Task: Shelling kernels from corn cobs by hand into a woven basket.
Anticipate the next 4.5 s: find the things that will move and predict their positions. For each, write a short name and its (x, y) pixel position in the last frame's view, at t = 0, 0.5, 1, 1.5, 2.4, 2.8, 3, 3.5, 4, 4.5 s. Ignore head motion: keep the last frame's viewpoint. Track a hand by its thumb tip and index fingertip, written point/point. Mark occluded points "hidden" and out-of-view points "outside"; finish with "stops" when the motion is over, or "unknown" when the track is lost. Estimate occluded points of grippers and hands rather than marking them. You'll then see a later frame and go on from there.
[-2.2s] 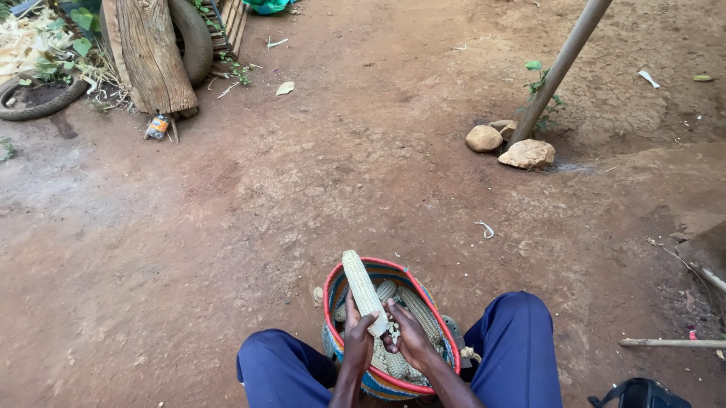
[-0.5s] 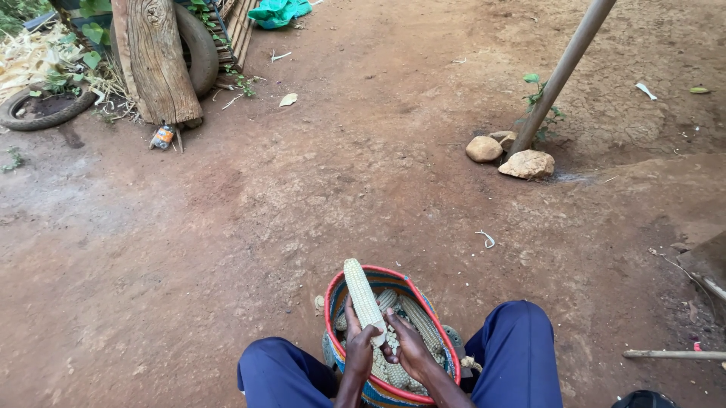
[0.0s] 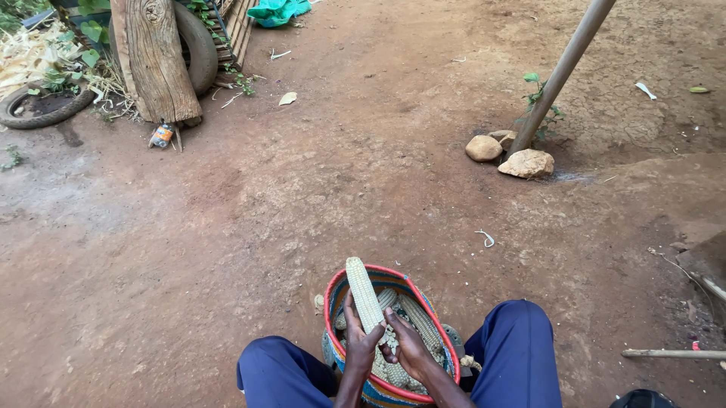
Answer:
left hand: (383, 322)/(351, 288) (382, 320)/(350, 287) (386, 322)/(347, 286) (383, 320)/(347, 286) (359, 308)/(339, 289) (357, 305)/(337, 289) (356, 305)/(337, 290) (371, 315)/(345, 289) (374, 321)/(348, 286) (385, 315)/(351, 286)
right hand: (386, 310)/(376, 312) (385, 313)/(374, 311) (385, 311)/(374, 311) (385, 311)/(375, 311) (363, 334)/(362, 318) (369, 325)/(358, 324) (376, 320)/(370, 338) (393, 306)/(388, 321) (389, 310)/(381, 317) (386, 312)/(376, 311)

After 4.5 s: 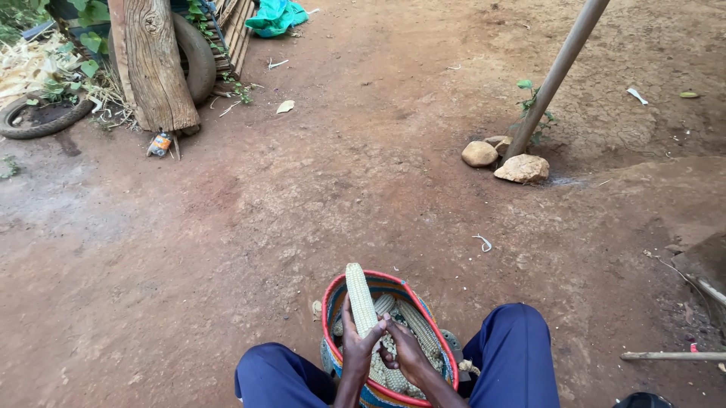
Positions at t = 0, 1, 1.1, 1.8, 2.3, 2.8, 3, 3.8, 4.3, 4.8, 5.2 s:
left hand: (383, 321)/(349, 292) (371, 326)/(351, 293) (376, 329)/(350, 293) (381, 334)/(350, 294) (379, 332)/(350, 292) (381, 332)/(351, 293) (380, 339)/(354, 293) (384, 323)/(354, 295) (379, 336)/(354, 294) (383, 325)/(354, 296) (383, 330)/(353, 296)

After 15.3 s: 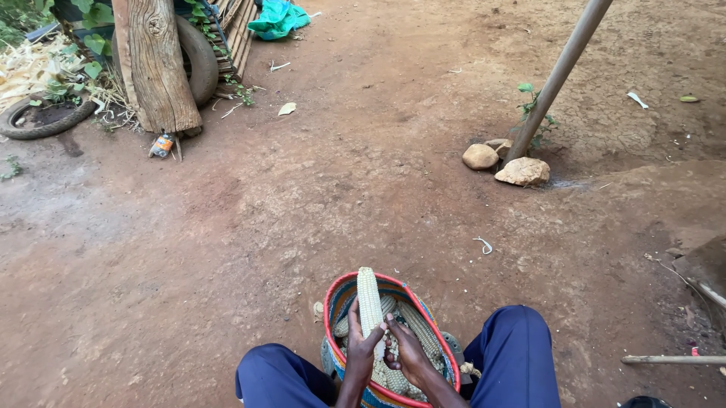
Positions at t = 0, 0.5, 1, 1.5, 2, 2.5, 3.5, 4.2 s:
colorful woven basket with red rim: (390, 342) (390, 342) (390, 342) (390, 342) (390, 342) (390, 342) (391, 359) (389, 352)
left hand: (384, 324)/(362, 295) (386, 337)/(363, 295) (385, 328)/(361, 295) (387, 322)/(362, 299) (386, 339)/(368, 300) (377, 331)/(360, 299) (379, 331)/(363, 312) (372, 326)/(367, 303)
right hand: (387, 315)/(380, 326) (387, 315)/(380, 330) (388, 315)/(378, 326) (387, 318)/(378, 322) (389, 324)/(386, 327) (395, 313)/(384, 322) (409, 332)/(402, 330) (413, 312)/(417, 299)

